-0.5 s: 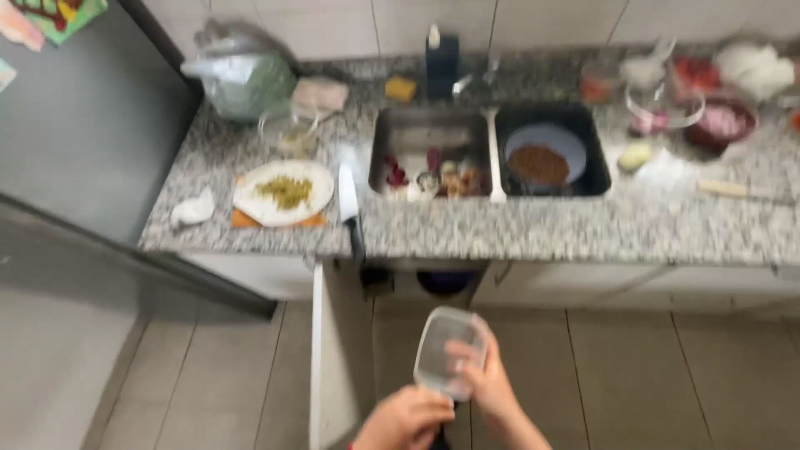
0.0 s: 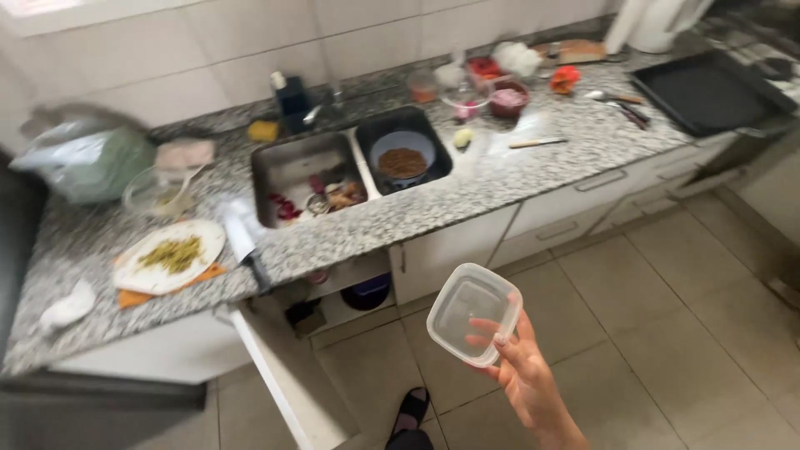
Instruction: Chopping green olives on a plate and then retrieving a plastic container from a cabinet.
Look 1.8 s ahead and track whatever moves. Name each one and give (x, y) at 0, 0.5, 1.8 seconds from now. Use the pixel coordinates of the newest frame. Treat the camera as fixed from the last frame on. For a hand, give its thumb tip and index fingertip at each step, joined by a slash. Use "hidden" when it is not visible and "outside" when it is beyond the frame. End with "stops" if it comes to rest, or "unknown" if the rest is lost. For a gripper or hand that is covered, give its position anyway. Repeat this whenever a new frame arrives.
clear square plastic container: (474, 314) (547, 309) (233, 336)
white cabinet door: (298, 381) (328, 300) (199, 328)
right hand: (495, 337)/(506, 292) (558, 334)/(594, 309) (246, 336)/(257, 311)

